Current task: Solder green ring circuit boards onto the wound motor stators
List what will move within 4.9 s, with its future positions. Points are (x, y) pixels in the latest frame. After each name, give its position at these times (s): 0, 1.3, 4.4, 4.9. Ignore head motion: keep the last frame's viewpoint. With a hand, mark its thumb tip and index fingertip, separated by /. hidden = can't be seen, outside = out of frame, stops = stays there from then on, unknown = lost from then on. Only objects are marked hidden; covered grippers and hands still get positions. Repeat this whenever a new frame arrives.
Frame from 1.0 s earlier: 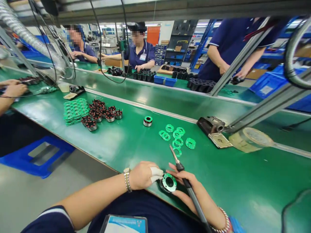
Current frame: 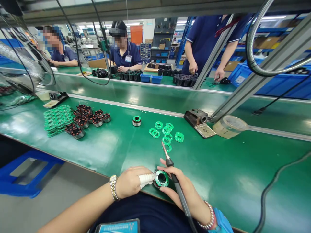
soldering iron: (174, 177) (180, 178) (239, 143) (237, 149)
stator with green ring board: (161, 180) (160, 174) hidden hidden
left hand: (150, 179)/(158, 178) (157, 182)/(157, 165) unknown
right hand: (163, 183)/(162, 168) (169, 179)/(170, 169) (232, 136)/(233, 134) (229, 138)/(230, 135)

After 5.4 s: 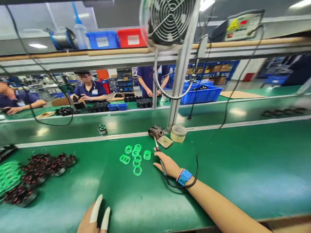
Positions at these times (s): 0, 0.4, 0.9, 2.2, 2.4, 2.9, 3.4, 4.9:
soldering iron: (161, 162) (151, 165) (151, 163) (153, 174) (154, 173) (147, 193) (145, 199) (158, 198)
copper-wound motor stator: hidden hidden hidden (104, 202) (108, 199) (116, 206) (126, 214) (126, 207)
green ring circuit board: (147, 155) (147, 155) (148, 160) (151, 171) (151, 169) (140, 197) (138, 199) (139, 197)
left hand: (104, 210)/(102, 196) (105, 210)/(104, 197) (92, 195)/(91, 180) (109, 210)/(103, 187) (106, 210)/(99, 183) (121, 212)/(116, 192) (129, 224)/(129, 195) (127, 215)/(131, 195)
right hand: (154, 162)/(153, 154) (147, 163)/(143, 159) (145, 163)/(143, 158) (147, 173)/(144, 167) (147, 173)/(145, 166) (138, 199)/(136, 193) (140, 200)/(136, 196) (151, 196)/(148, 199)

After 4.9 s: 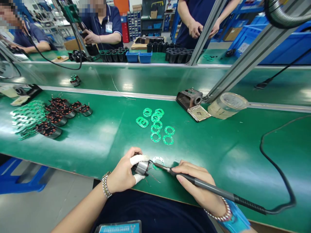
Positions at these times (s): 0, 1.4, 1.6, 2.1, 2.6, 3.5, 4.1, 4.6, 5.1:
soldering iron: (187, 177) (189, 173) (191, 173) (190, 171) (184, 167) (159, 169) (159, 170) (158, 170) (178, 183)
copper-wound motor stator: (142, 168) (141, 167) (141, 168) (148, 169) (150, 170) (148, 169) (149, 168) stops
green ring circuit board: (158, 162) (158, 162) (158, 162) (169, 168) (167, 163) (153, 170) (152, 169) stops
left hand: (143, 173)/(149, 160) (142, 172)/(148, 160) (142, 173)/(149, 160) (152, 183)/(150, 159) (154, 183)/(151, 160) (152, 178)/(153, 156) (151, 178)/(153, 156) (151, 176)/(152, 155) (154, 175)/(150, 160)
right hand: (177, 171)/(171, 172) (180, 170)/(175, 164) (180, 170)/(175, 165) (172, 167)/(173, 159) (169, 164)/(170, 152) (148, 178)/(146, 165) (147, 175)/(144, 164) (143, 179)/(145, 161) (172, 179)/(167, 177)

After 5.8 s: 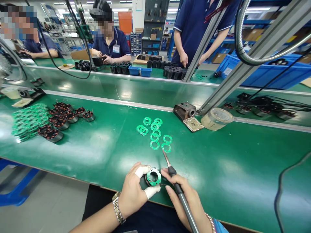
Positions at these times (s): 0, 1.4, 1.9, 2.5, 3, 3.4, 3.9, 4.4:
soldering iron: (178, 188) (173, 184) (185, 195) (185, 185) (169, 182) (165, 188) (162, 188) (174, 181)
left hand: (156, 184)/(153, 172) (151, 172)/(146, 174) (150, 171)/(145, 174) (151, 171)/(145, 175) (148, 187)/(149, 186) (151, 181)/(147, 181) (153, 185)/(148, 184) (149, 174)/(144, 178)
right hand: (170, 185)/(168, 182) (163, 181)/(159, 180) (176, 188)/(168, 187) (173, 182)/(165, 177) (158, 184)/(155, 173) (158, 185)/(152, 186) (154, 183)/(147, 184) (163, 177)/(159, 179)

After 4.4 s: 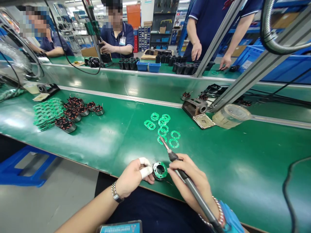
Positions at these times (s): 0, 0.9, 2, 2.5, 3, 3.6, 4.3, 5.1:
soldering iron: (183, 174) (192, 183) (169, 182) (168, 180) (192, 194) (189, 198) (193, 184) (170, 175)
green ring circuit board: (160, 170) (160, 169) (157, 177) (156, 171) (159, 172) stops
left hand: (156, 167)/(152, 170) (156, 165)/(151, 168) (159, 174)/(153, 175) (157, 171)/(152, 173) (154, 169)/(150, 170) (153, 169)/(150, 171) (153, 169)/(150, 171) (147, 172)/(151, 169)
right hand: (171, 170)/(168, 171) (182, 179)/(174, 175) (163, 175)/(153, 171) (161, 171)/(155, 171) (184, 186)/(174, 184) (181, 190)/(170, 190) (178, 180)/(173, 175) (159, 179)/(158, 168)

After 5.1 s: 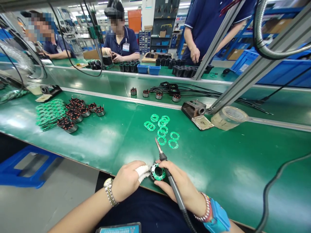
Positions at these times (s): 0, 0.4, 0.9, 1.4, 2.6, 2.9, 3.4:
soldering iron: (169, 175) (169, 175) (168, 174) (176, 167) (170, 159) (171, 170) (171, 168)
copper-wound motor stator: (157, 173) (157, 172) (158, 172) (159, 166) (159, 165) (158, 166) (158, 170)
green ring circuit board: (158, 172) (158, 171) (158, 172) (160, 164) (160, 164) (159, 165) (159, 168)
left hand: (147, 171)/(150, 169) (146, 173)/(149, 167) (151, 172)/(150, 174) (147, 180)/(156, 168) (152, 177)/(155, 170) (151, 178)/(151, 156) (158, 180)/(156, 147)
right hand: (159, 178)/(157, 167) (159, 178)/(158, 167) (158, 176)/(157, 168) (163, 171)/(164, 158) (160, 170)/(160, 157) (159, 171)/(161, 160) (158, 173)/(160, 161)

